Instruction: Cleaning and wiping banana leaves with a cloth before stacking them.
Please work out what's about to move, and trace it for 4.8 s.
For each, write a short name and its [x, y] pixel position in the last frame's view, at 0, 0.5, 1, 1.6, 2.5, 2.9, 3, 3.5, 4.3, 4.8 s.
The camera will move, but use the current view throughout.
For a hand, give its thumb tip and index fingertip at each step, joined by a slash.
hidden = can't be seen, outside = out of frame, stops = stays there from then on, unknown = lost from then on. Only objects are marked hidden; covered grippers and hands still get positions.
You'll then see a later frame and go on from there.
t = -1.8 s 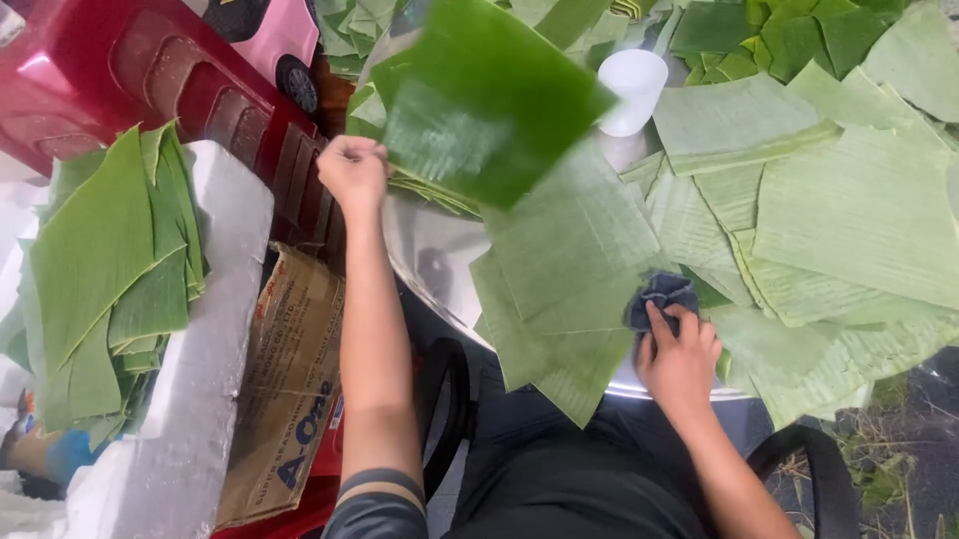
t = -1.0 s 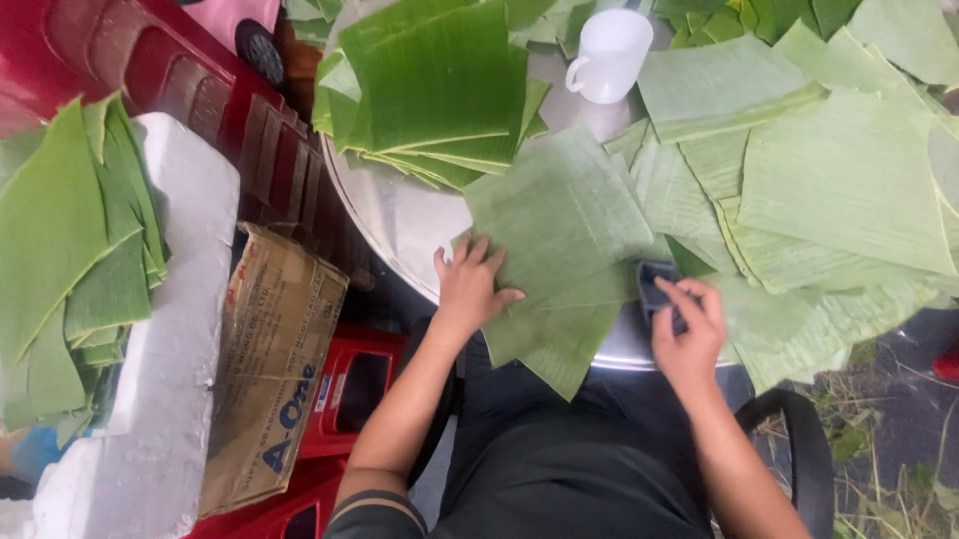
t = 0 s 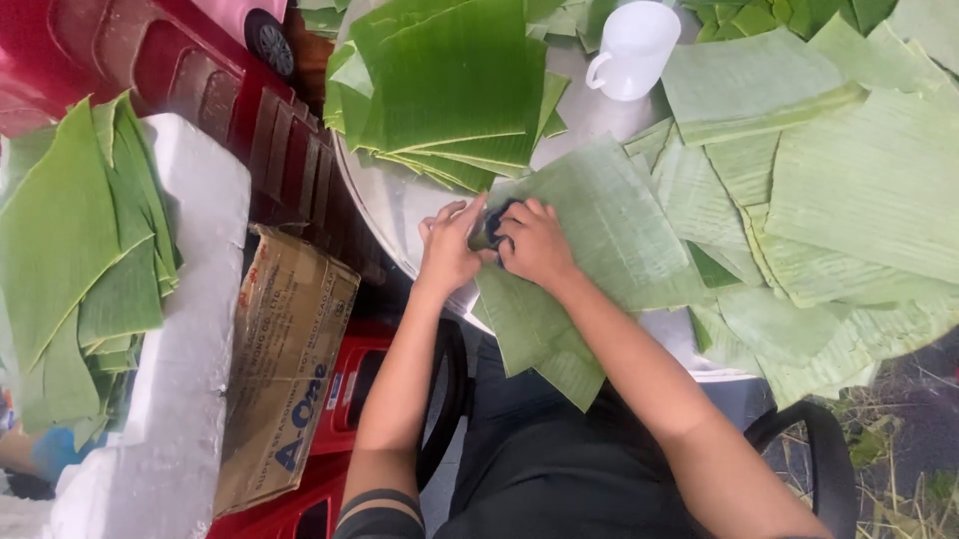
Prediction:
dark blue cloth: [503, 222] [555, 213] [572, 240] [504, 249] [554, 180] [516, 203] [496, 229] [508, 219] [530, 260] [511, 302]
square banana leaf piece: [596, 232] [609, 245] [609, 245] [577, 239] [571, 243] [572, 236] [571, 237] [571, 248] [574, 245] [585, 242]
left hand: [495, 260]/[484, 196] [552, 225]/[513, 176] [546, 284]/[558, 206] [461, 265]/[459, 197] [510, 295]/[462, 206] [510, 295]/[461, 207] [509, 297]/[458, 210] [508, 295]/[464, 210] [506, 292]/[474, 211] [497, 287]/[478, 211]
right hand: [505, 238]/[502, 237] [533, 212]/[545, 202] [542, 227]/[558, 225] [503, 279]/[490, 263] [545, 209]/[538, 197] [520, 227]/[510, 218] [502, 258]/[484, 243] [508, 237]/[497, 229] [533, 291]/[518, 272] [521, 330]/[500, 308]

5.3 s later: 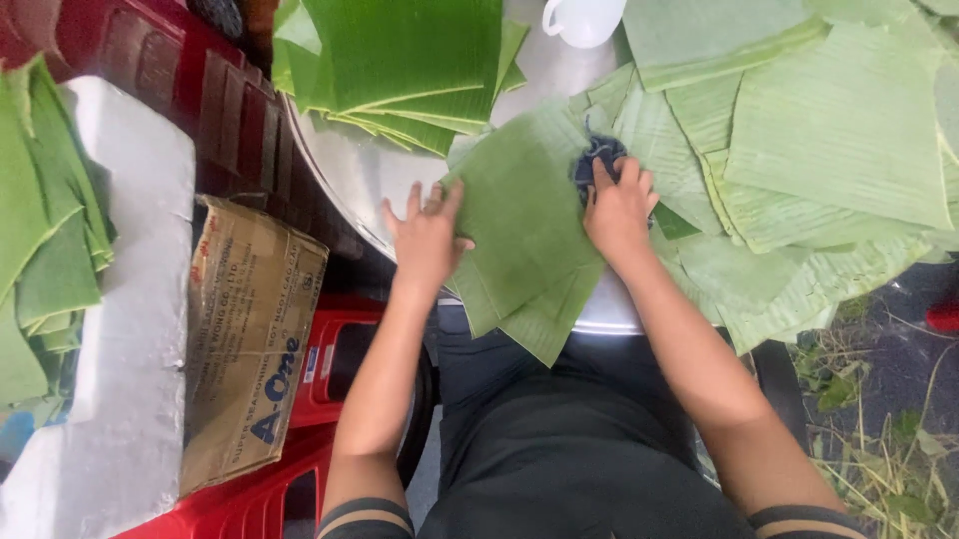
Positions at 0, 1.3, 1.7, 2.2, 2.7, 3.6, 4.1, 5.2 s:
dark blue cloth: [599, 166] [653, 78] [692, 98] [562, 122] [469, 200] [535, 136] [581, 181] [620, 230]
square banana leaf piece: [536, 202] [535, 189] [551, 195] [535, 214] [551, 202] [515, 228] [519, 222] [424, 47]
left hand: [471, 249]/[460, 182] [487, 291]/[505, 253] [485, 261]/[503, 272] [448, 171]/[449, 170] [433, 213]/[440, 203] [465, 253]/[429, 201] [463, 252]/[429, 201] [343, 103]/[319, 85]
right hand: [593, 192]/[597, 163] [677, 44]/[658, 8] [729, 64]/[720, 26] [571, 126]/[553, 93] [459, 223]/[447, 212] [530, 162]/[518, 147] [572, 218]/[559, 194] [611, 265]/[604, 242]

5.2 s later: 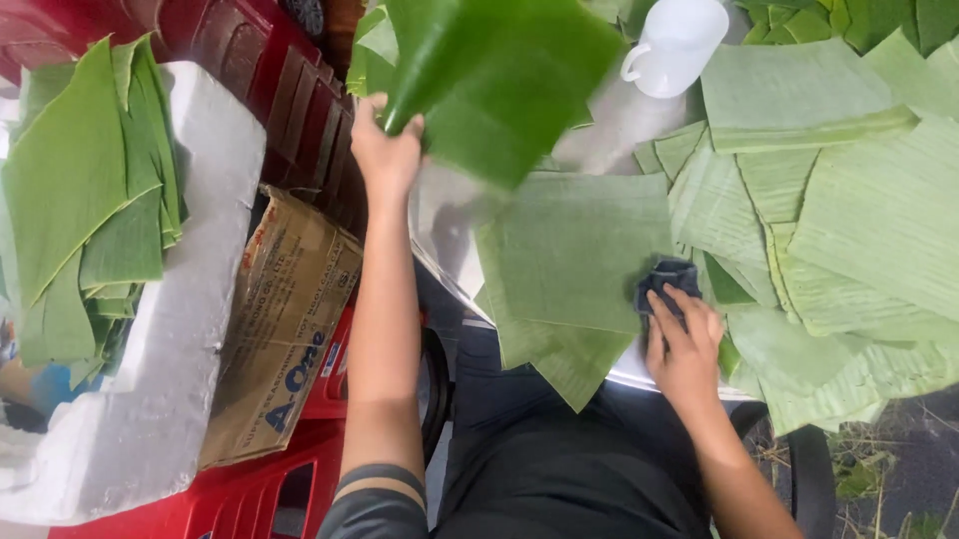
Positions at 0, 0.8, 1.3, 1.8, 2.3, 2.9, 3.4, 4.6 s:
dark blue cloth: [668, 286] [515, 187] [557, 325] [525, 205] [496, 210] [525, 191] [578, 335] [667, 312]
square banana leaf piece: [581, 255] [598, 251] [592, 251] [592, 271] [596, 266] [583, 272] [590, 267] [561, 264]
left hand: [418, 122]/[399, 102] [495, 255]/[495, 205] [520, 255]/[494, 196] [506, 287]/[481, 216] [492, 272]/[475, 226] [507, 287]/[482, 216] [505, 288]/[482, 213] [572, 359]/[575, 333]
right hand: [654, 319]/[650, 295] [505, 215]/[496, 194] [557, 341]/[542, 338] [518, 235]/[503, 216] [484, 246]/[474, 217] [520, 215]/[509, 202] [578, 359]/[559, 355] [688, 309]/[681, 291]

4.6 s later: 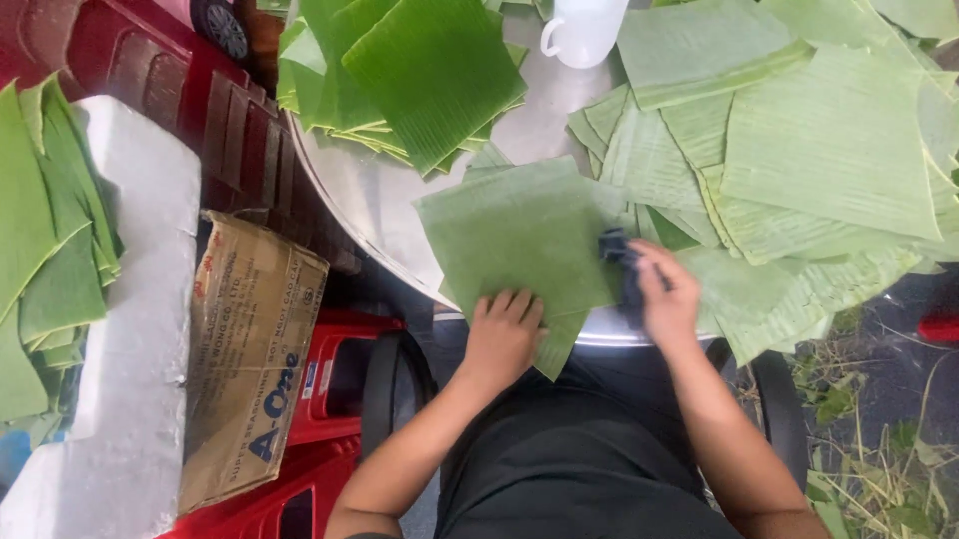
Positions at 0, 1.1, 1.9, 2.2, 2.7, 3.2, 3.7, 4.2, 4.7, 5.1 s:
dark blue cloth: [622, 266] [679, 250] [430, 206] [486, 272] [449, 204] [486, 206] [579, 235] [648, 300] stops
square banana leaf piece: [517, 240] [535, 221] [552, 218] [545, 223] [557, 220] [545, 230] [530, 234] [540, 238] [538, 230] [457, 65]
left hand: [542, 329]/[541, 304] [481, 280]/[430, 235] [422, 243]/[425, 232] [422, 241]/[431, 218] [452, 259]/[425, 227] [462, 256]/[428, 214] [458, 259]/[428, 219] [466, 239]/[429, 205] [453, 193]/[444, 188] [370, 91]/[302, 75]
right hand: [640, 260]/[631, 245] [733, 232]/[702, 201] [442, 233]/[426, 210] [512, 302]/[490, 286] [450, 240]/[432, 215] [492, 235]/[486, 227] [574, 263]/[570, 250] [646, 318]/[646, 299] stops

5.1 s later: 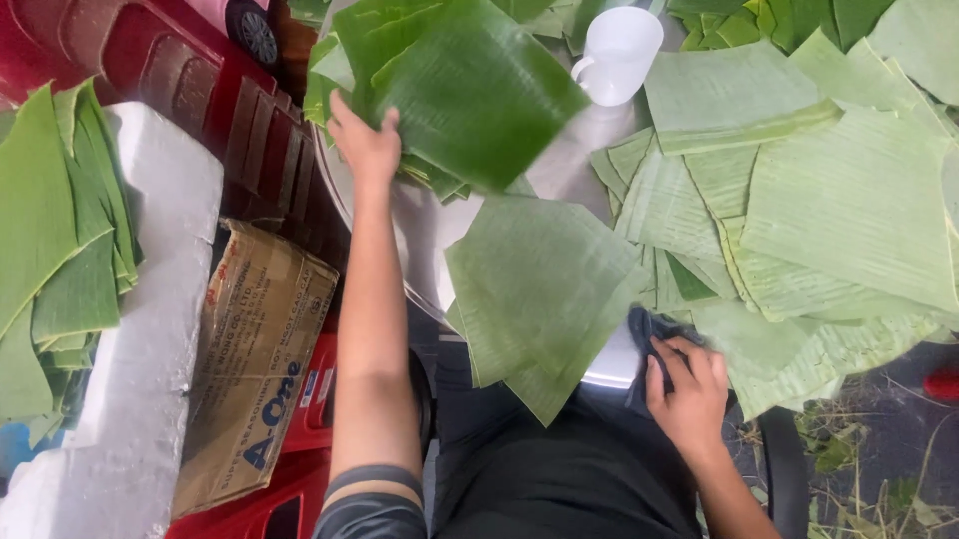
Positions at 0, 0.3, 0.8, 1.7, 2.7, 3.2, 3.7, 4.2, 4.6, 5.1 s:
dark blue cloth: [653, 344] [641, 335] [529, 288] [557, 313] [560, 315] [525, 266] [479, 240] [499, 279] [549, 354] [479, 236]
square banana leaf piece: [482, 93] [469, 108] stops
pale ragged banana leaf piece: [518, 189] [518, 189] [518, 189] [535, 201] [564, 189] [533, 199] stops
left hand: [395, 112]/[329, 93] [450, 257]/[444, 236] [474, 298]/[451, 281] [523, 214]/[504, 181] [541, 189]/[552, 140] [474, 288]/[464, 269] [466, 279]/[472, 266] [467, 282]/[470, 273] [502, 297]/[474, 265] [471, 302]/[452, 251]
right hand: [655, 357]/[654, 338] [648, 331]/[647, 320] [530, 266]/[526, 257] [553, 316]/[556, 306] [556, 316]/[558, 305] [527, 256]/[523, 243] [485, 260]/[482, 248] [509, 298]/[488, 280] [556, 383]/[541, 370] [472, 273]/[457, 247]

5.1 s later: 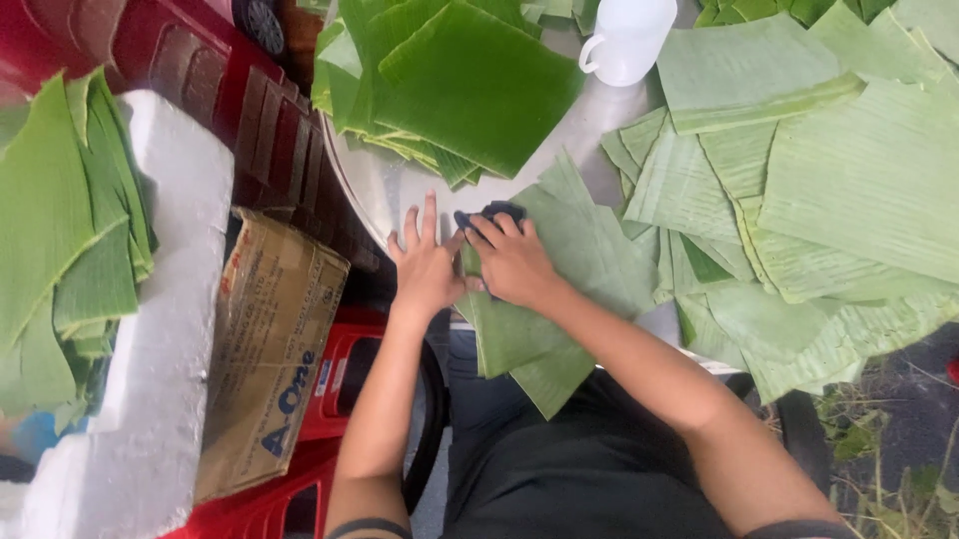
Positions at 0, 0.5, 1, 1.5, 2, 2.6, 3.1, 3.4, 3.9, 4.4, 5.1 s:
dark blue cloth: [491, 222] [579, 178] [578, 190] [559, 204] [506, 302] [511, 252] [539, 277] [552, 218] [548, 180] [561, 241] [594, 204]
pale angular banana leaf piece: [554, 277] [549, 275] [543, 274] [544, 276] [554, 270] [560, 234] [562, 237] [546, 243] [546, 252] stops
left hand: [484, 288]/[465, 237] [491, 292]/[473, 236] [493, 293]/[474, 234] [488, 296]/[473, 235] [490, 245]/[474, 236] [491, 259]/[475, 217] [535, 323]/[503, 251] [511, 333]/[484, 251] [512, 334]/[487, 254] [511, 332]/[488, 252] [506, 333]/[500, 264]
right hand: [485, 259]/[469, 234] [579, 181]/[575, 170] [582, 196]/[578, 182] [563, 204]/[556, 196] [512, 329]/[497, 315] [508, 280]/[503, 259] [540, 280]/[531, 261] [558, 230]/[555, 223] [550, 187]/[544, 180] [566, 254]/[557, 237] [597, 207]/[592, 197]

